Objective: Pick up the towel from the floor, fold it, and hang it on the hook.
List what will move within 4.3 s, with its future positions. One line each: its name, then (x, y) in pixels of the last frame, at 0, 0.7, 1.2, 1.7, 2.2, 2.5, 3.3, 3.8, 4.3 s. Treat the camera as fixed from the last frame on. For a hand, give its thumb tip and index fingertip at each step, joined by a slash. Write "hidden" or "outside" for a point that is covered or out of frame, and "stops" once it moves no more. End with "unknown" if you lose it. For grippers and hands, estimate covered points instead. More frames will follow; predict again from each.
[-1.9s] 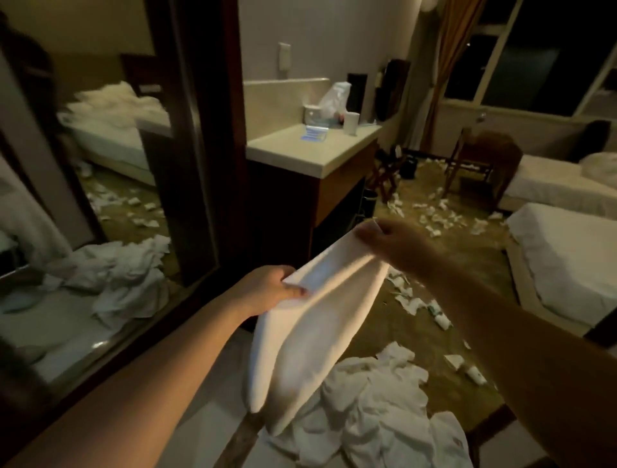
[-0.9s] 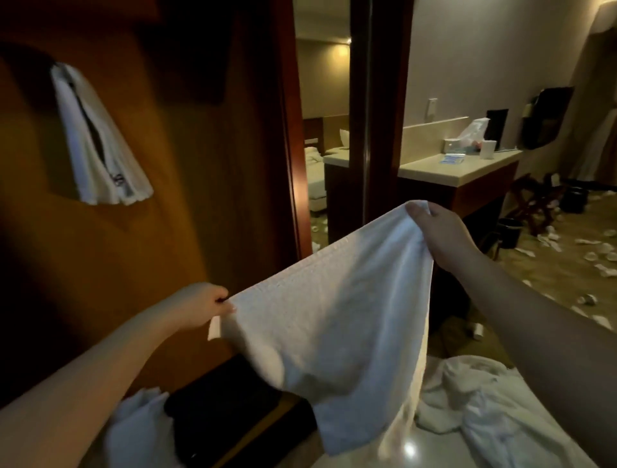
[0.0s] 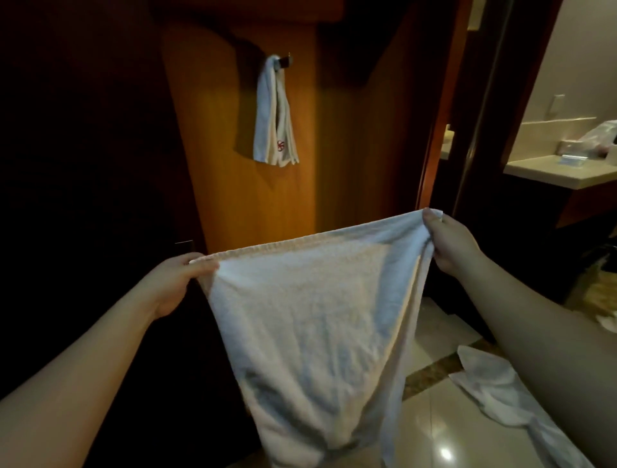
white towel with red flower logo: (316, 338) (263, 397) (275, 421) (280, 408) (283, 382) (298, 373) (275, 369) (269, 344) (271, 394)
left hand: (218, 263)/(223, 265) (233, 285)/(240, 281) (270, 301)/(293, 301) (263, 305)/(299, 301) (265, 320)/(265, 318) (222, 300)/(224, 303) (216, 278)/(203, 279) (213, 234)/(239, 238) (219, 276)/(241, 281)
right hand: (422, 207)/(415, 215) (323, 287)/(342, 285) (276, 301)/(282, 275) (293, 284)/(281, 280) (310, 248)/(291, 249) (325, 258)/(313, 266) (330, 257)/(317, 260) (341, 214)/(329, 206) (334, 298)/(311, 296)

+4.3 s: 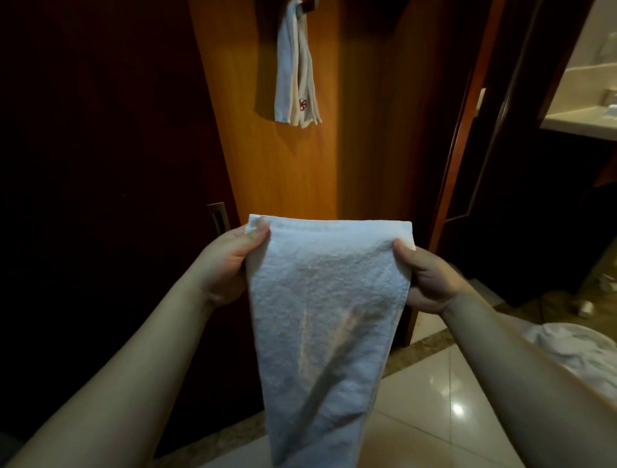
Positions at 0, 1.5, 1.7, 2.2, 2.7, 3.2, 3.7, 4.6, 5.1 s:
white towel with red flower logo: (326, 333) (305, 345) (304, 323) (323, 288) (312, 295) (340, 294) (319, 283) (314, 273) (319, 280)
left hand: (271, 223)/(292, 228) (316, 229)/(317, 188) (294, 201)/(299, 195) (300, 205)/(299, 195) (299, 191)/(292, 170) (339, 253)/(339, 237) (310, 205)/(308, 197) (309, 176)/(301, 165) (313, 170)/(307, 170)
right hand: (386, 243)/(357, 245) (308, 251)/(289, 240) (313, 223)/(302, 208) (327, 187)/(312, 186) (339, 162)/(357, 121) (391, 158)/(339, 179) (338, 270)/(328, 277) (337, 266)/(332, 269) (314, 302)/(309, 291)

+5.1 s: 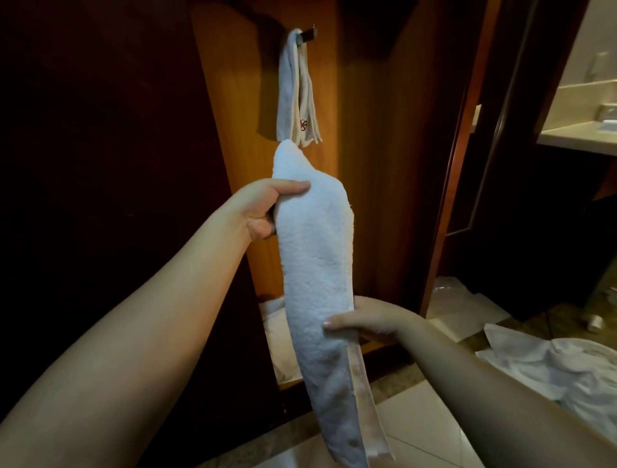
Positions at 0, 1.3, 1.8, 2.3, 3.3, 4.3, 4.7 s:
white towel with red flower logo: (320, 299) (345, 239) (339, 221) (350, 227) (357, 217) (346, 217) (373, 219)
left hand: (313, 192)/(308, 191) (317, 249)/(312, 244) (314, 223)/(318, 230) (336, 242)/(327, 237) (234, 245)/(238, 235) (205, 252)/(208, 254) (274, 300)/(265, 285)
right hand: (315, 321)/(311, 309) (362, 168)/(342, 194) (333, 127)/(329, 174) (330, 148)/(340, 197) (434, 153)/(432, 160) (449, 168)/(419, 169) (446, 159)/(414, 160)

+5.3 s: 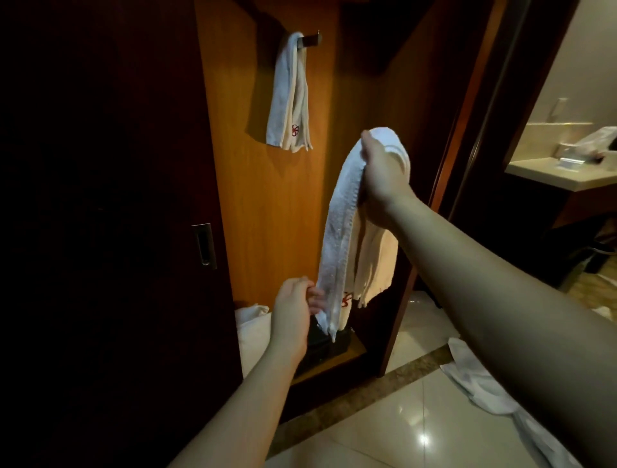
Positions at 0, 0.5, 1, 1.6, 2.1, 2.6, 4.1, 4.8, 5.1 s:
white towel with red flower logo: (352, 222) (341, 164) (391, 108) (381, 40) (328, 9) (310, 31) (313, 91) (313, 91) hidden
left hand: (305, 280)/(314, 284) (359, 185)/(352, 191) (345, 115)/(350, 122) (337, 26)/(350, 45) outside/(285, 7) (279, 22)/(299, 43) (324, 189)/(315, 185) (416, 337)/(410, 328) (475, 362)/(467, 354)
right hand: (355, 134)/(343, 157) (353, 80)/(341, 112) (401, 106)/(394, 120) (398, 30)/(374, 52) outside/(342, 15) (331, 29)/(320, 46) (360, 187)/(364, 176) (454, 365)/(459, 355) (518, 393)/(523, 389)

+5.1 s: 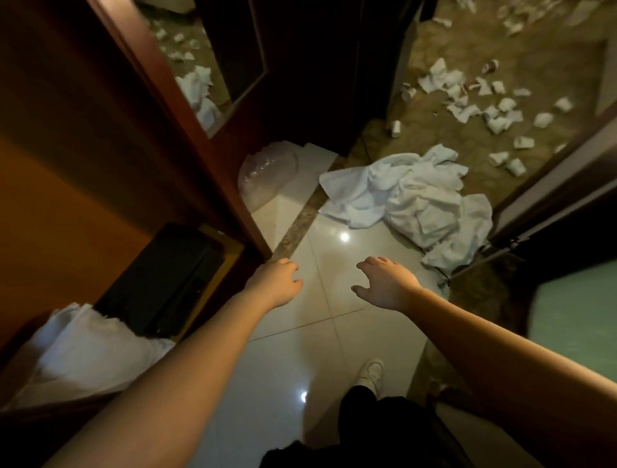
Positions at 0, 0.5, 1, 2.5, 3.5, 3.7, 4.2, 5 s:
white towel with dark flower logo: (386, 180) (386, 180) (386, 180) (390, 164) (391, 146) (390, 137) (384, 111) (370, 80)
left hand: (301, 276)/(296, 262) (356, 221)/(350, 221) (365, 160)/(361, 165) (384, 170)/(385, 171) (385, 142)/(387, 150) (389, 137)/(390, 144) (393, 108)/(391, 115) (360, 43)/(362, 35)
right hand: (352, 286)/(359, 267) (423, 240)/(431, 239) (423, 185)/(429, 189) (397, 153)/(399, 159) (388, 152)/(388, 153) (390, 138)/(387, 137) (386, 97)/(387, 107) (370, 22)/(362, 12)

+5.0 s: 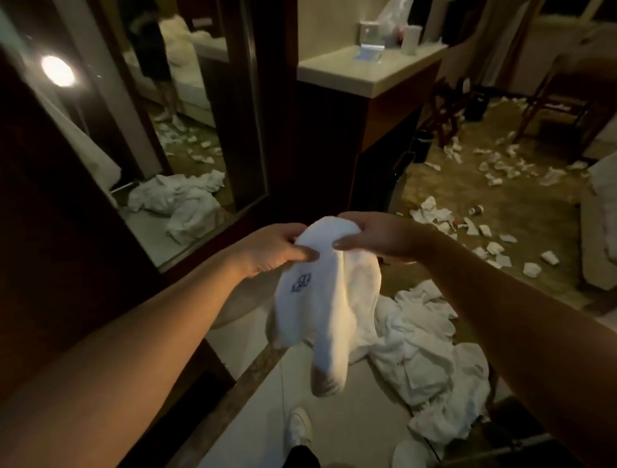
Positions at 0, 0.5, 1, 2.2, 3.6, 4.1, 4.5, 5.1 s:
white towel with dark flower logo: (328, 294) outside hidden hidden hidden hidden hidden hidden
left hand: (319, 257)/(324, 244) (101, 371)/(131, 332) unknown
right hand: (329, 244)/(323, 231) (135, 339)/(137, 321) unknown

